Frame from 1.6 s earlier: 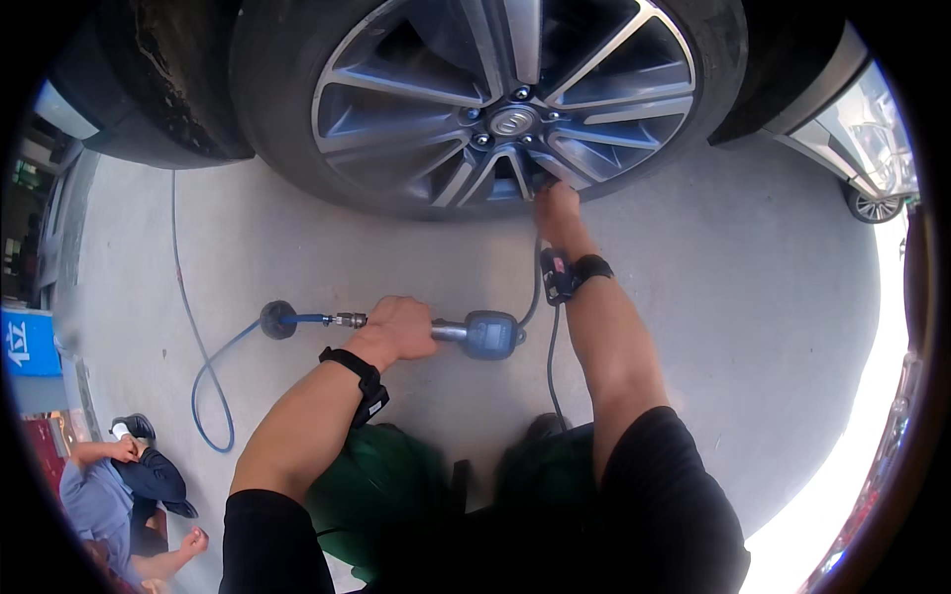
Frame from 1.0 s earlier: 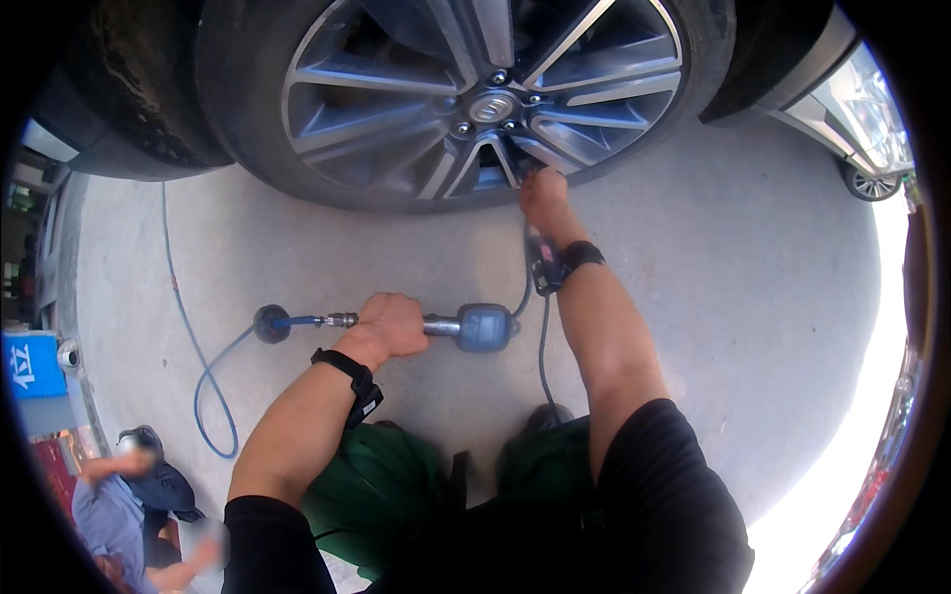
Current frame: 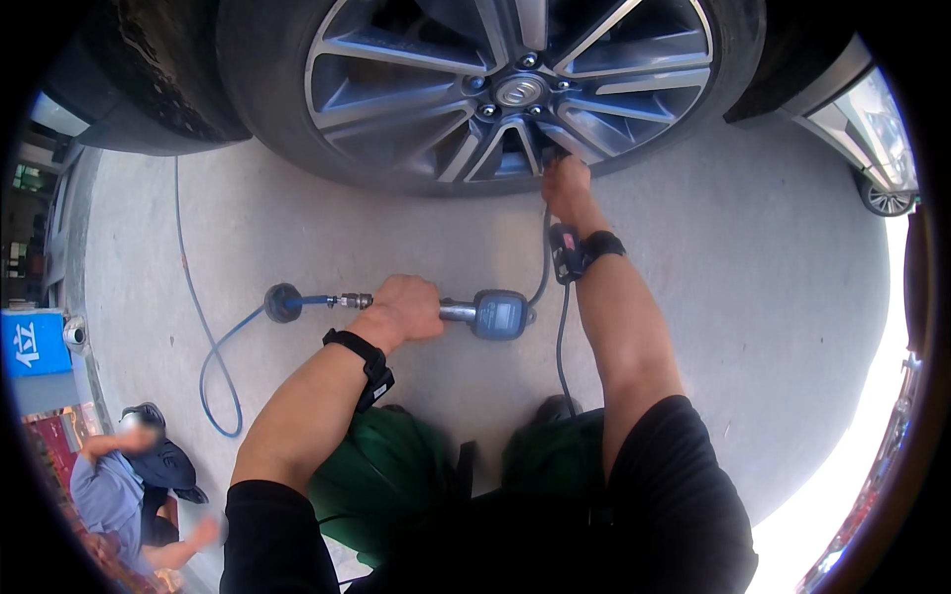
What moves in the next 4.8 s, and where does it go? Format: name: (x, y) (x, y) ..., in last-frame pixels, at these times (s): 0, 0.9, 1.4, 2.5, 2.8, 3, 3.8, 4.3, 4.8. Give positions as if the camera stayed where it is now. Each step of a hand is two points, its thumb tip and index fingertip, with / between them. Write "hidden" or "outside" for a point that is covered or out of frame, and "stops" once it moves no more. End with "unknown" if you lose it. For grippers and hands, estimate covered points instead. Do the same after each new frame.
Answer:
digital tire inflator gauge with air hose: (492, 313) (490, 313) (472, 315) (483, 314) (485, 312) (490, 315) stops
right hand: (561, 158)/(554, 159) (560, 156)/(555, 159) (542, 176)/(544, 170) (540, 189)/(541, 186) (561, 161)/(547, 158) (573, 159)/(553, 171) (551, 158)/(547, 173) stops

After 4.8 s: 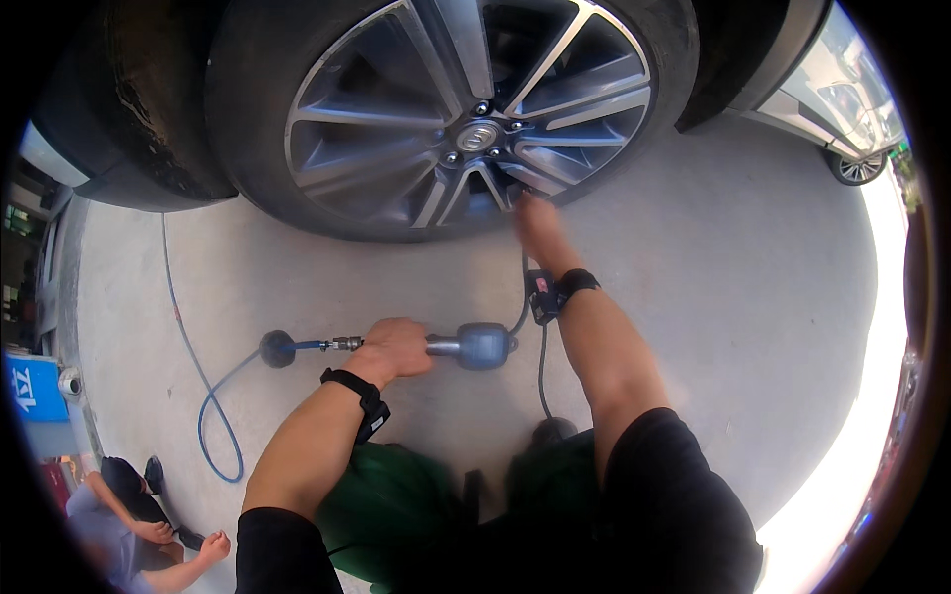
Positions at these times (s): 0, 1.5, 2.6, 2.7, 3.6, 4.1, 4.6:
digital tire inflator gauge with air hose: (475, 346) (475, 342) (461, 351) (462, 350) (470, 356) (464, 353) (443, 359)
left hand: (417, 355)/(416, 350) (414, 353)/(410, 350) (406, 360)/(399, 350) (407, 360)/(400, 349) (405, 366)/(401, 361) (403, 364)/(397, 360) (390, 374)/(385, 364)
right hand: (517, 196)/(517, 208) (517, 191)/(518, 197) (508, 192)/(510, 200) (514, 189)/(515, 199) (548, 219)/(553, 222) (539, 191)/(536, 196) (508, 184)/(505, 190)

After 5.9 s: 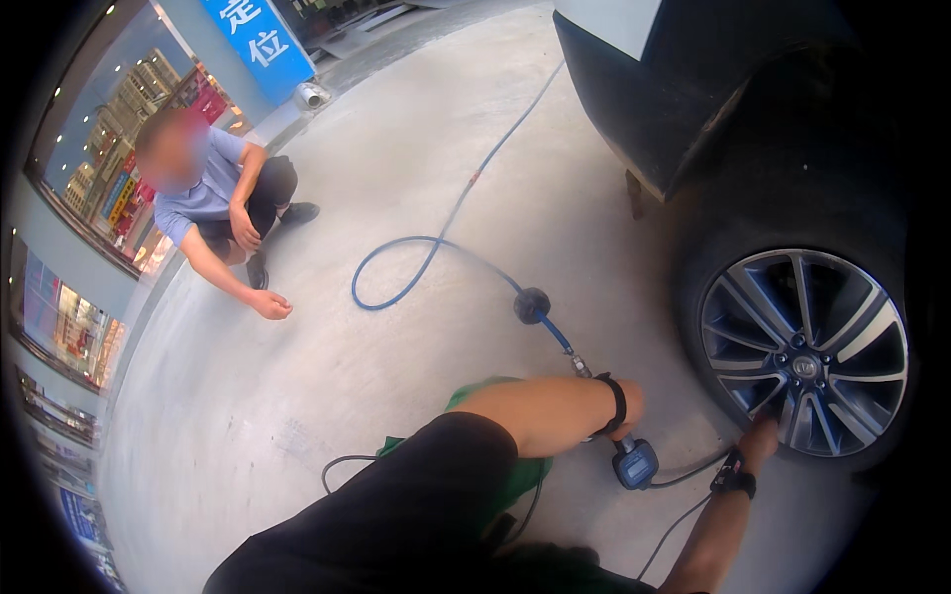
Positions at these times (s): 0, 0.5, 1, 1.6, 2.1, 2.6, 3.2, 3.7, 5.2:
digital tire inflator gauge with air hose: (633, 460) (640, 460) (638, 462) (639, 462) (637, 463) (635, 470) (634, 466) (632, 466) outside
left hand: (605, 429)/(605, 428) (615, 429)/(619, 425) (613, 430)/(619, 426) (614, 431)/(619, 427) (611, 430)/(617, 427) (613, 432)/(617, 432) (603, 431)/(609, 431) (606, 430)/(604, 427) (573, 558)/(579, 553)
right hand: (762, 420)/(760, 423) (761, 434)/(764, 421) (758, 431)/(764, 420) (760, 423)/(768, 411) (763, 422)/(767, 413) (766, 413)/(759, 412) (764, 412)/(757, 416) (769, 415)/(760, 417) (743, 481)/(730, 479)

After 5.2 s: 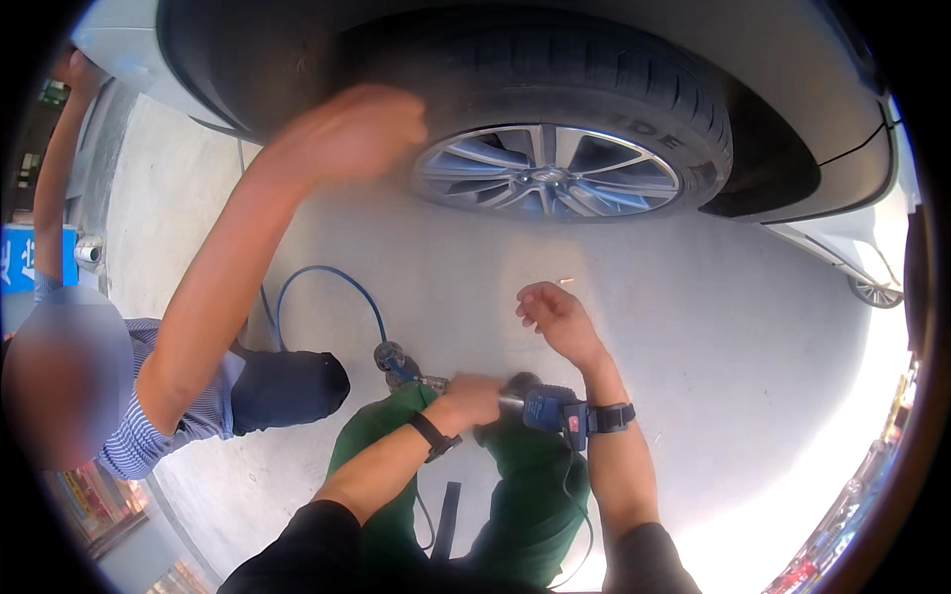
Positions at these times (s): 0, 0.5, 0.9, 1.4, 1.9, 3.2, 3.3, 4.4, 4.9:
digital tire inflator gauge with air hose: (544, 407) (621, 589) outside outside outside hidden hidden outside hidden
left hand: (490, 408)/(496, 399) (594, 578)/(604, 566) outside outside outside outside outside outside unknown
right hand: (535, 305)/(529, 304) outside/(632, 586) outside unknown

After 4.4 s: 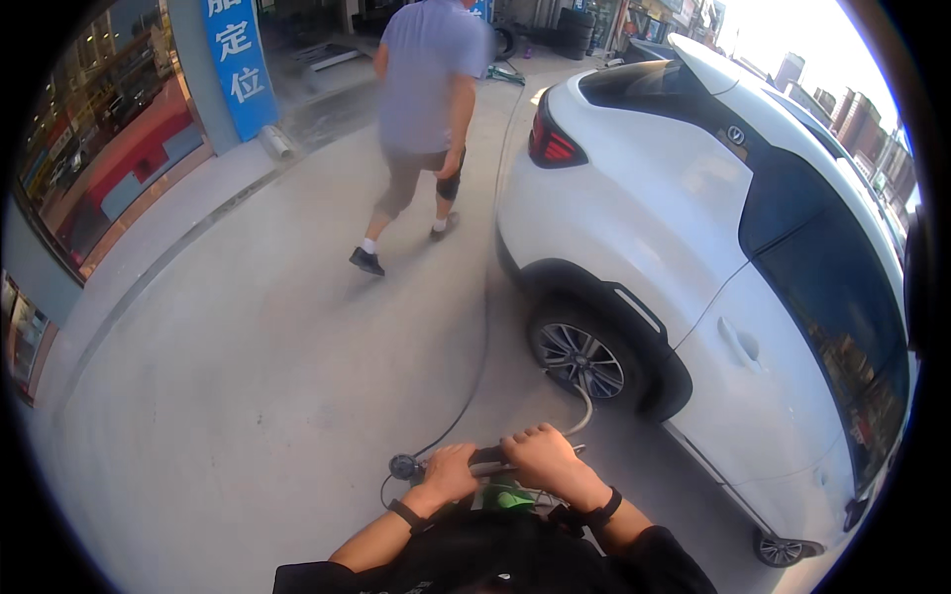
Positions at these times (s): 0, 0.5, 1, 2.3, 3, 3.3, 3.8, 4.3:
digital tire inflator gauge with air hose: (493, 459) (547, 511) outside outside outside outside outside outside
left hand: (484, 473)/(477, 453) (493, 498)/(500, 482) outside/(592, 588) outside/(694, 583) outside/(664, 584) outside/(649, 587) outside/(616, 591) outside/(622, 589)
right hand: (519, 465)/(518, 453) (609, 509)/(618, 512) outside unknown

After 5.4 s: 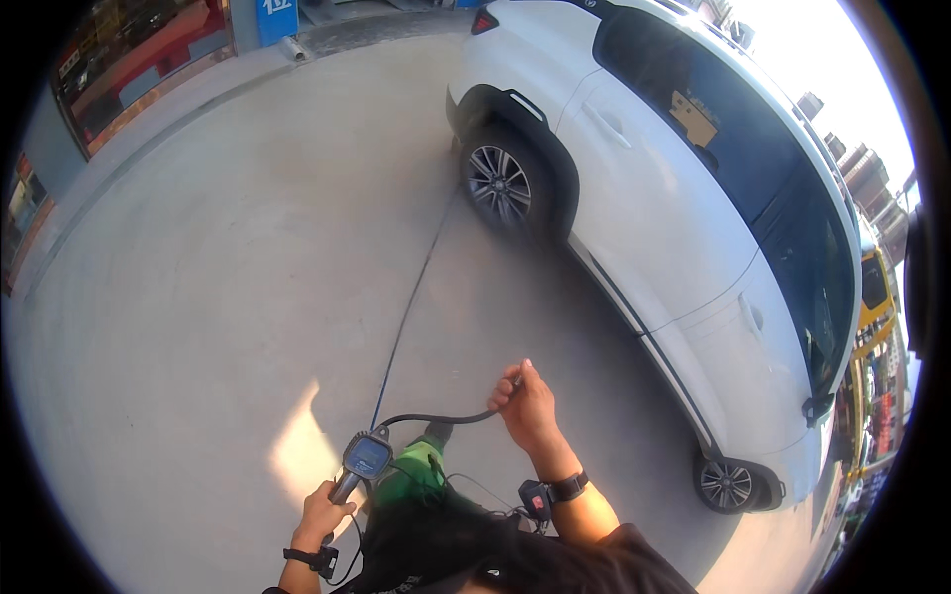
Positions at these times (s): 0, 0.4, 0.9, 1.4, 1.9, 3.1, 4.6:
digital tire inflator gauge with air hose: (366, 457) (475, 472) (585, 526) (645, 542) (687, 510) (662, 476) (658, 474)
left hand: (356, 507)/(340, 492) (410, 476)/(416, 451) (555, 499)/(566, 490) (637, 515)/(648, 512) (660, 495)/(666, 488) (651, 464)/(654, 462) (654, 460)/(658, 456)
right hand: (532, 361)/(514, 377) (640, 538)/(631, 531) outside outside (715, 579)/(716, 573) (703, 445)/(699, 442) (698, 440)/(693, 442)

